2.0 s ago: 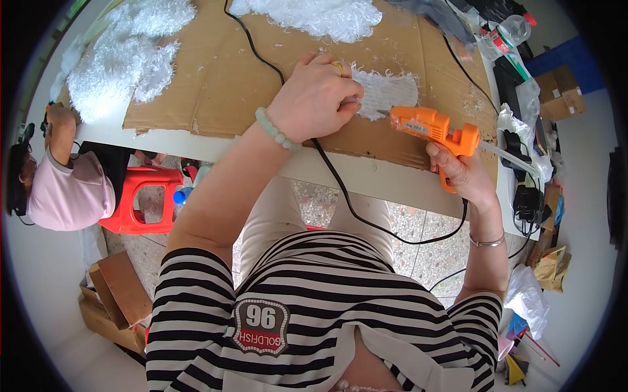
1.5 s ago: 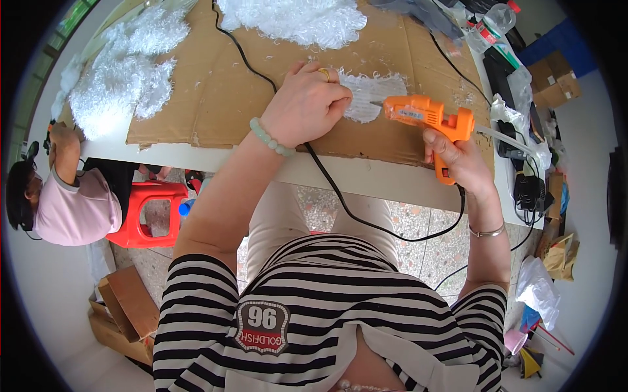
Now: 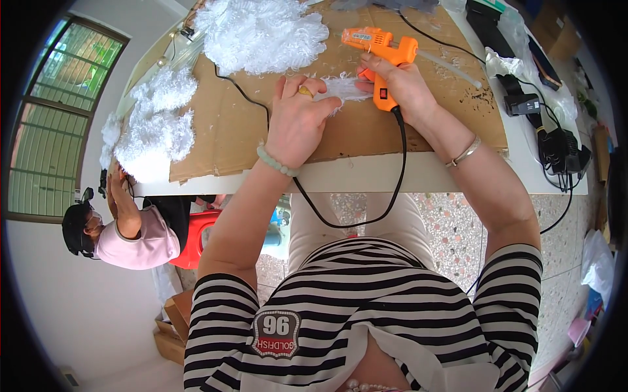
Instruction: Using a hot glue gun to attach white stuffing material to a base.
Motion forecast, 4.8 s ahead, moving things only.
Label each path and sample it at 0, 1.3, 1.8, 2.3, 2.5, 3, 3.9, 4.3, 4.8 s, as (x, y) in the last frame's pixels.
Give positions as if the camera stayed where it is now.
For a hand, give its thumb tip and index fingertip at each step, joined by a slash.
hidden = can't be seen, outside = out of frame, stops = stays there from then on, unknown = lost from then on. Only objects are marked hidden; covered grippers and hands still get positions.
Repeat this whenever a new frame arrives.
orange hot glue gun: (383, 51) (380, 51) (383, 47) (441, 54) (437, 74) (425, 81) (429, 88) (430, 93) (416, 94)
left hand: (319, 110)/(331, 104) (285, 99)/(282, 90) (303, 94)/(302, 90) (327, 88)/(335, 80) (333, 89)/(342, 79) (334, 95)/(341, 85) stops
right hand: (366, 56)/(361, 57) (367, 57)/(360, 59) (372, 54)/(363, 58) (439, 60)/(429, 70) (433, 83)/(430, 88) (416, 100)/(426, 105) (421, 107)/(427, 103) (422, 114)/(429, 107) (410, 118)/(416, 107)

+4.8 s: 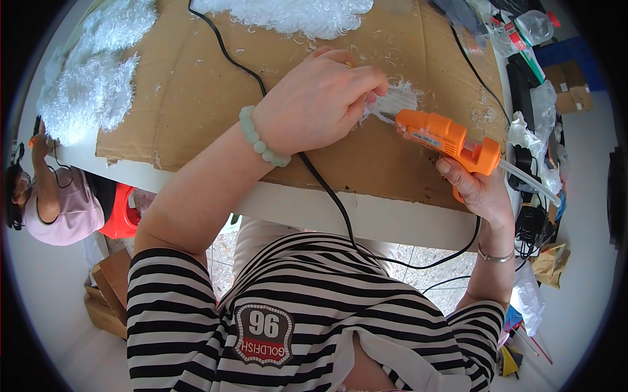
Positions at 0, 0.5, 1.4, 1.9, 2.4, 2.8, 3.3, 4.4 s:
orange hot glue gun: (452, 140) (447, 133) (493, 144) (494, 151) (499, 146) (515, 98) (501, 96) (514, 104)
white fluffy fabric piece: (387, 101) (387, 99) (389, 99) (384, 95) (379, 89) (384, 90) (373, 83) (370, 77)
left hand: (357, 96)/(372, 93) (358, 94)/(373, 91) (375, 116)/(382, 101) (373, 112)/(368, 107) (361, 96)/(372, 88) (377, 111)/(398, 114) (362, 109)/(375, 102) (377, 82)/(395, 68)
right hand: (439, 167)/(441, 150) (432, 159)/(435, 144) (488, 156)/(471, 152) (490, 157)/(472, 157) (496, 148)/(475, 150) (513, 94)/(490, 92) (500, 93)/(478, 88) (518, 100)/(499, 94)

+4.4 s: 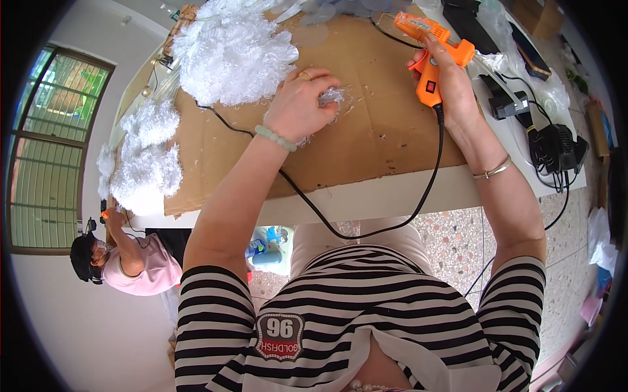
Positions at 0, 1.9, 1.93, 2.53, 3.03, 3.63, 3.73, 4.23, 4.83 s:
orange hot glue gun: (435, 43) (370, 99) (370, 99) (377, 96) (376, 97) (366, 99) (370, 98) (401, 60) (437, 39)
white fluffy fabric piece: (322, 102) (318, 118) (317, 119) (322, 118) (321, 120) (319, 121) (319, 121) (328, 115) (330, 111)
left hand: (329, 102)/(336, 84) (306, 98)/(308, 93) (306, 98)/(308, 93) (309, 96)/(310, 95) (307, 98)/(312, 100) (307, 98)/(311, 95) (307, 99)/(311, 97) (313, 119)/(311, 120) (312, 117)/(326, 100)
right hand: (431, 37)/(419, 46) (367, 122)/(377, 110) (367, 122)/(377, 111) (373, 119)/(385, 110) (371, 119)/(382, 112) (365, 121)/(372, 109) (368, 119)/(374, 110) (399, 67)/(397, 77) (437, 38)/(425, 53)

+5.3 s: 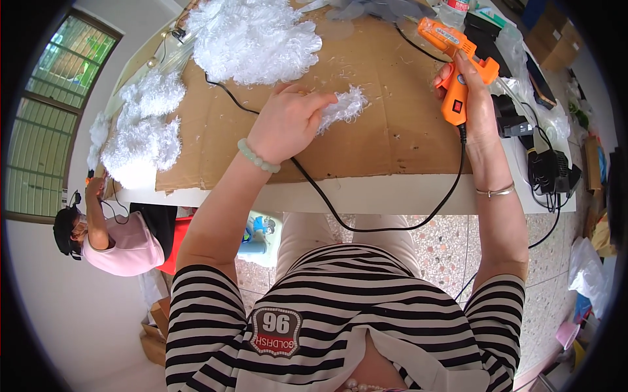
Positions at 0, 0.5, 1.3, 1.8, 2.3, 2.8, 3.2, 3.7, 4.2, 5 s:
orange hot glue gun: (460, 55) (470, 54) (469, 55) (466, 56) (446, 56) (342, 80) (337, 85) (337, 86) (336, 92) (380, 47)
white fluffy fabric piece: (334, 108) (322, 109) (323, 111) (322, 110) (327, 107) (326, 111) (320, 113) (321, 115) (320, 118) (326, 110)
left hand: (320, 108)/(332, 102) (280, 86)/(285, 81) (287, 96)/(307, 91) (277, 100)/(291, 96) (292, 90)/(290, 89) (289, 93)/(292, 91) (288, 92)/(291, 88) (289, 93)/(291, 90) (289, 93)/(292, 92) (288, 117)/(296, 112)
right hand: (461, 54)/(444, 59) (470, 54)/(454, 55) (473, 54)/(456, 52) (467, 56)/(451, 56) (445, 57)/(429, 62) (337, 94)/(340, 95) (330, 101)/(337, 100) (331, 105)/(341, 103) (333, 111)/(345, 108) (376, 46)/(371, 71)

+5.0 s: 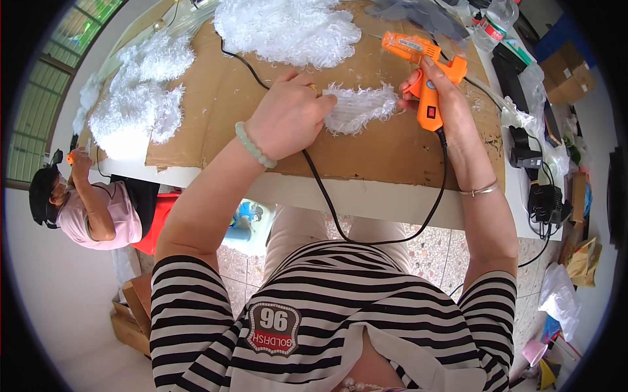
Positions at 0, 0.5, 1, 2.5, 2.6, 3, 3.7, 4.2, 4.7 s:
orange hot glue gun: (430, 59) (444, 56) (455, 55) (457, 58) (456, 57) stops
white fluffy fabric piece: (358, 107) (351, 106) (355, 104) (372, 101) (373, 102) (357, 106) (365, 106) (345, 89) (326, 88)
left hand: (317, 105)/(325, 103) (306, 96)/(324, 94) (314, 90)/(333, 92) (362, 102)/(378, 102) (361, 100)/(377, 100) (353, 79)/(367, 80) (365, 94)/(379, 89) (345, 81)/(347, 70) (316, 83)/(297, 81)
right hand: (427, 57)/(414, 79) (443, 52)/(426, 69) (450, 51)/(436, 61) (452, 52)/(434, 62) (452, 51)/(434, 62) (449, 50)/(431, 60) (450, 51)/(435, 60) stops

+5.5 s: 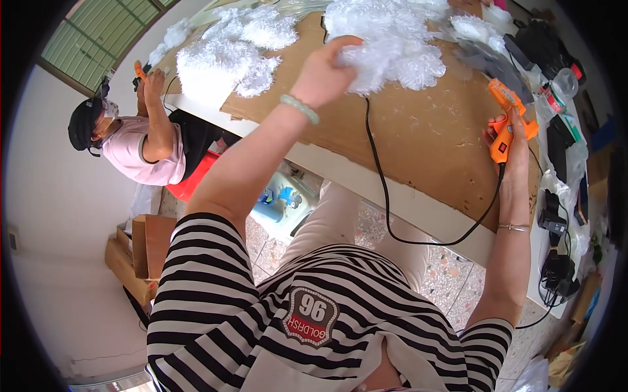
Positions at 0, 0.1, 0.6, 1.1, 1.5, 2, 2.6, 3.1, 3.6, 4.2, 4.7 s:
white fluffy fabric piece: (367, 65) (308, 43) (257, 70) hidden hidden hidden hidden hidden hidden hidden hidden
white fluffy fabric piece: hidden hidden hidden hidden hidden (407, 27) (430, 36) (448, 74) (426, 123) (426, 123) (436, 116)
left hand: (347, 71)/(355, 46) (294, 52)/(294, 33) (246, 61)/(243, 50) (361, 49)/(362, 43) (374, 34)/(378, 33) (380, 29)/(394, 26) (413, 8)/(411, 7) (457, 57)/(462, 54) (394, 88)/(415, 86) (413, 102)/(416, 88) (438, 122)/(442, 119)
right hand: (515, 109)/(501, 119) (515, 109)/(501, 119) (514, 112)/(499, 122) (509, 110)/(493, 120) (504, 108)/(490, 115) (504, 107)/(492, 113) (507, 108)/(493, 116) (516, 109)/(502, 114) (514, 108)/(504, 110) (507, 106)/(491, 111) (501, 104)/(488, 105)

